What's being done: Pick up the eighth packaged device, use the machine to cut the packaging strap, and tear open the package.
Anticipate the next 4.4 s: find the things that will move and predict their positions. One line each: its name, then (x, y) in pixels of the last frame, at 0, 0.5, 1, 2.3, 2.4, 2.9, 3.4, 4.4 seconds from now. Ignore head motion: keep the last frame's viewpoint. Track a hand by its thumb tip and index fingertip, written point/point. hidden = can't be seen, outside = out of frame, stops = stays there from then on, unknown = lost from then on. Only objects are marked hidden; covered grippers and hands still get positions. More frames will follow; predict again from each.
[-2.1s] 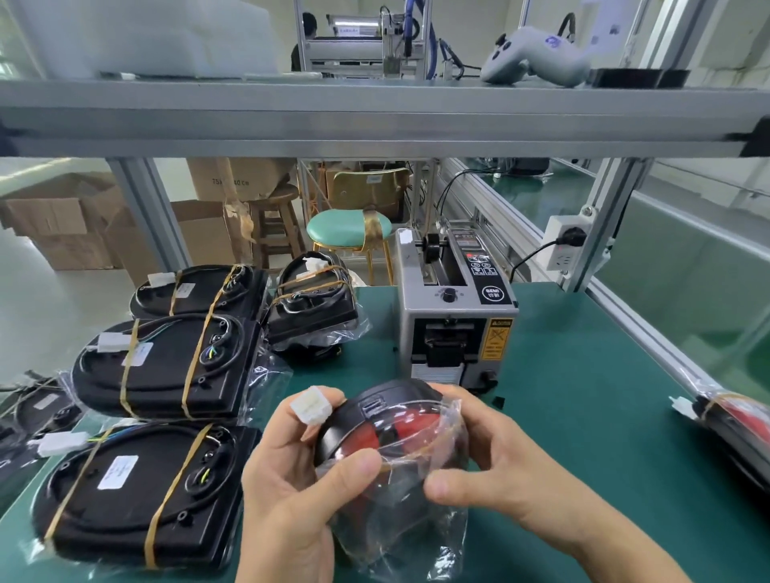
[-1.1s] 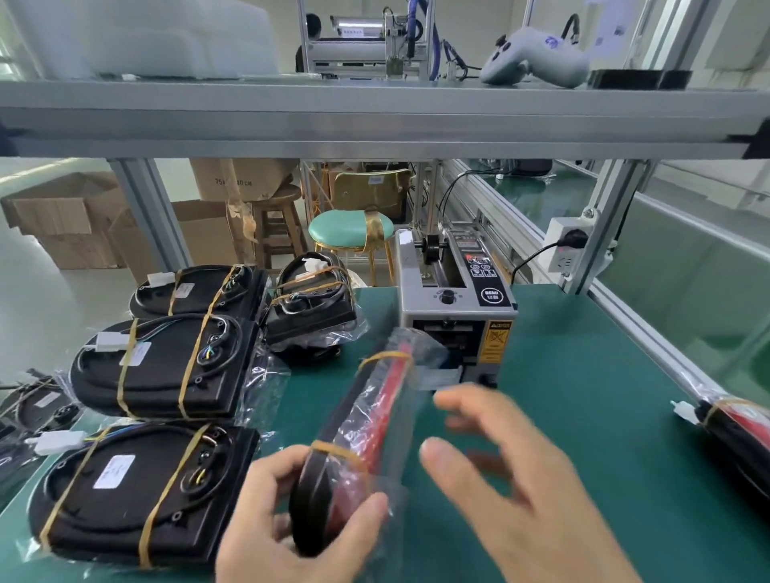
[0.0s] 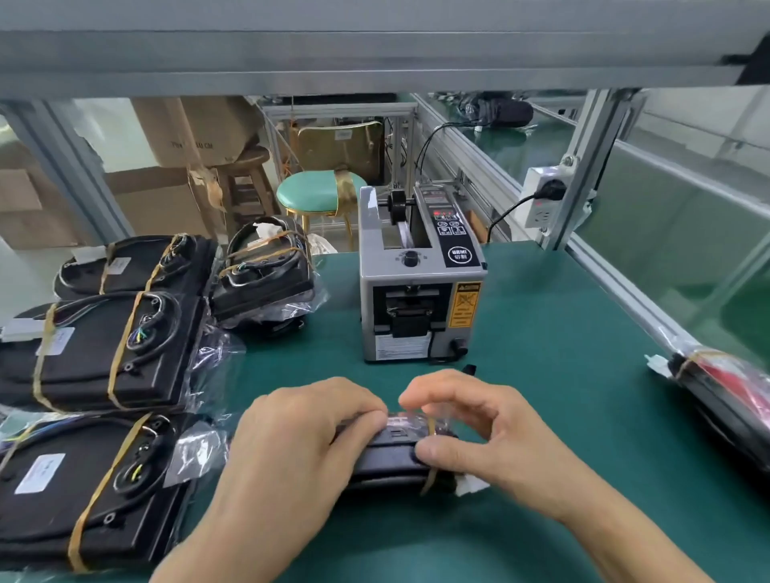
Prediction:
black and red tail light in plastic wrap with rubber bands: (379, 454) (378, 451) (351, 441) (337, 439) (339, 437) (327, 431) (333, 437) (328, 443)
left hand: (382, 417)/(391, 418) (384, 395)/(390, 397) (370, 497)/(354, 438) (381, 528)/(361, 437) (392, 466)/(360, 394) (382, 452)/(356, 374) (376, 447)/(349, 369) (368, 510)/(330, 432)
right hand: (411, 450)/(398, 410) (405, 407)/(408, 422) (428, 349)/(422, 364) (422, 313)/(419, 320) (422, 304)/(421, 300) (416, 303)/(425, 309) (367, 385)/(381, 421) (351, 400)/(352, 426)

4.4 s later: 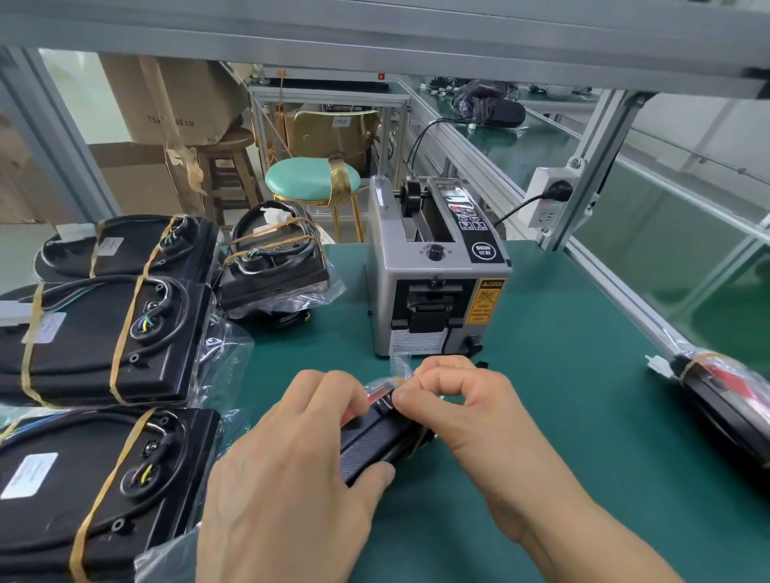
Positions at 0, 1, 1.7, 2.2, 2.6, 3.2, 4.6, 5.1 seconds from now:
black and red tail light in plastic wrap with rubber bands: (367, 442) (380, 440) (376, 438) (364, 450) (345, 436) (349, 425) (398, 422) (370, 446)
left hand: (406, 511)/(373, 431) (405, 512)/(410, 417) (401, 492)/(403, 410) (375, 510)/(383, 407) (261, 480)/(266, 437) (269, 429)/(273, 319) (383, 479)/(382, 372) unknown
right hand: (387, 397)/(393, 424) (422, 381)/(435, 361) (389, 383)/(388, 373) (394, 420)/(374, 389) (400, 382)/(385, 343) (401, 434)/(403, 343) (433, 444)/(413, 391) (445, 310)/(446, 314)

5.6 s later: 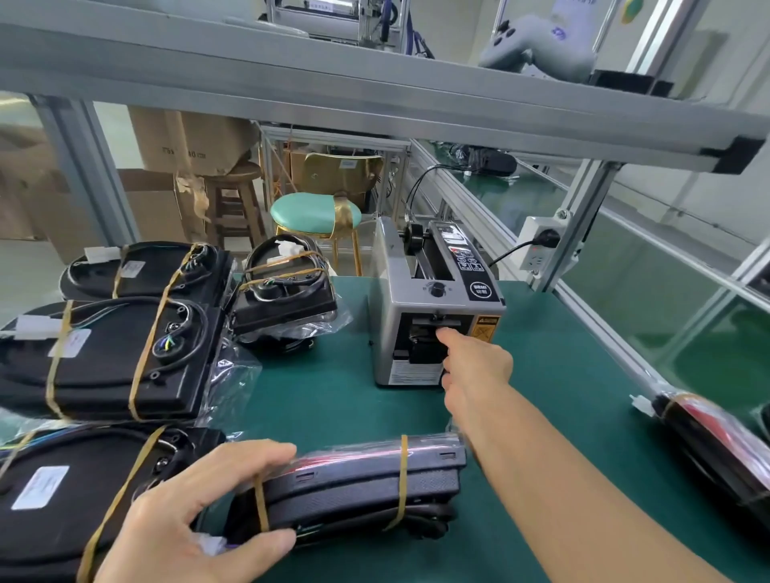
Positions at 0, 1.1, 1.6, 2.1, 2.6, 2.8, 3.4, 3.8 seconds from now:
black and red tail light in plastic wrap with rubber bands: (349, 490) (402, 486) (402, 487) (403, 487) (402, 486) (404, 487) (409, 484) (402, 482)
left hand: (302, 555)/(303, 466) (416, 544)/(391, 470) unknown
right hand: (432, 333)/(447, 340) (389, 476)/(397, 487) (400, 486)/(397, 490) (399, 489)/(397, 480) (398, 485)/(395, 483) (392, 483)/(394, 474) (394, 475)/(405, 489) (396, 481)/(392, 474)

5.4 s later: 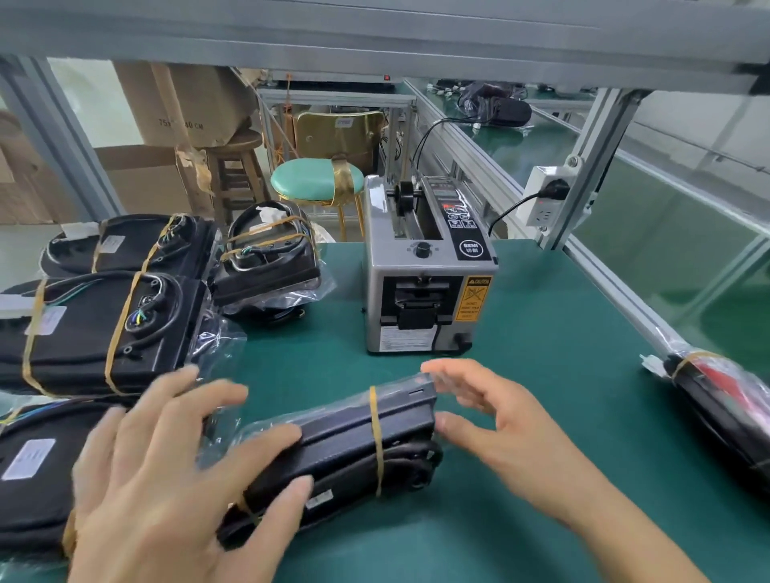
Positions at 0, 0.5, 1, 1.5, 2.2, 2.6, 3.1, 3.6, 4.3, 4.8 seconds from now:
black and red tail light in plastic wrap with rubber bands: (337, 457) (339, 437) (341, 415) (336, 423) (343, 425) (346, 424) (352, 433) stops
right hand: (425, 419)/(414, 371) (414, 365)/(405, 383) (427, 291)/(430, 297) (435, 303)/(461, 309) (424, 297)/(434, 301) (411, 334)/(420, 365) (377, 384)/(367, 407) (373, 388)/(368, 409) (376, 392)/(375, 410) (378, 390)/(382, 419)

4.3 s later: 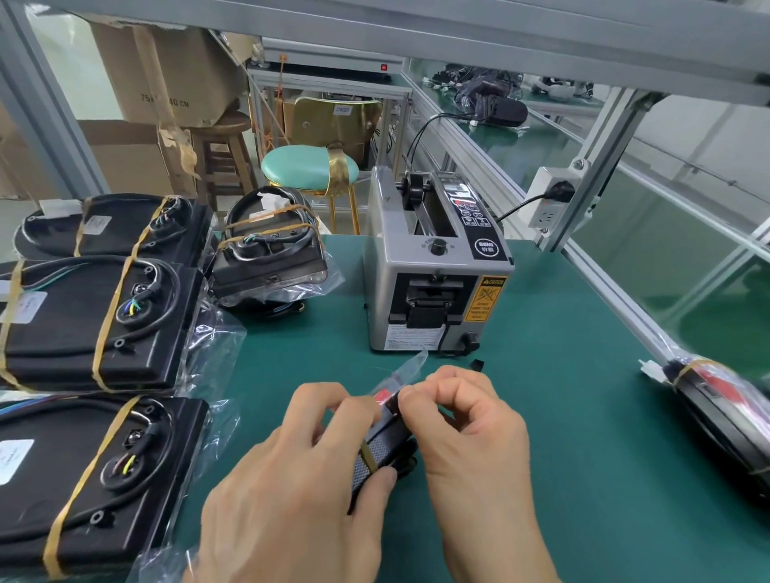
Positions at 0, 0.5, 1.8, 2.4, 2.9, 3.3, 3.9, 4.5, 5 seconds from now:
black and red tail light in plastic wrap with rubber bands: (380, 442) (378, 440) (371, 440) (372, 437) (375, 439) (377, 440) (379, 446) (375, 439) (367, 434)
left hand: (406, 506)/(399, 427) (404, 499)/(396, 421) (406, 506)/(388, 420) (403, 514)/(379, 434) (399, 497)/(407, 413) (406, 502)/(416, 430) (405, 513)/(417, 427) (403, 499)/(386, 401) (410, 470)/(426, 338)
right hand: (394, 395)/(396, 415) (396, 393)/(406, 426) (402, 396)/(376, 408) (399, 382)/(385, 403) (391, 387)/(388, 402) (399, 396)/(402, 419) (428, 385)/(434, 415) (396, 389)/(385, 390) (379, 381)/(366, 374)

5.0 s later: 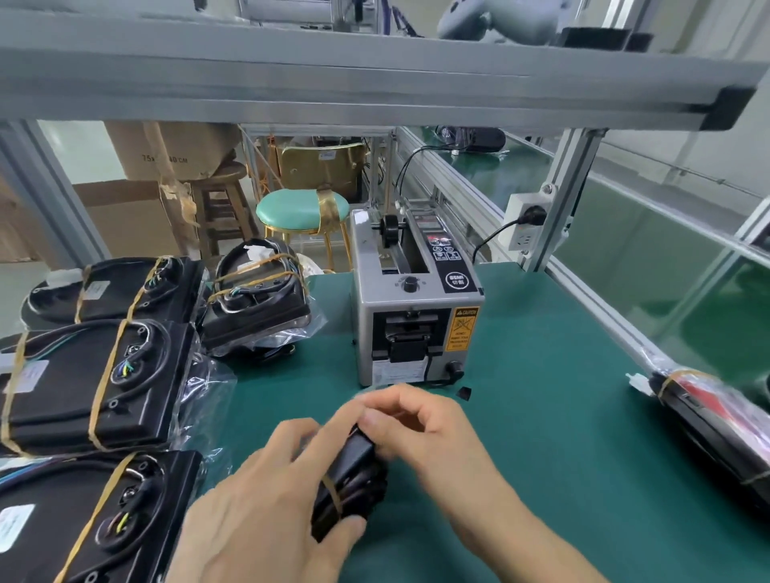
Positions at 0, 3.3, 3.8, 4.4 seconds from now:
black and red tail light in plastic wrap with rubber bands: (344, 475) (340, 465) (341, 466) (331, 465)
left hand: (388, 508)/(389, 380) (392, 485)/(329, 435) (370, 487)/(339, 436) (384, 475)/(318, 458)
right hand: (358, 420)/(345, 415) (332, 434)/(336, 445) (320, 425)/(319, 443) (304, 433)/(324, 444)

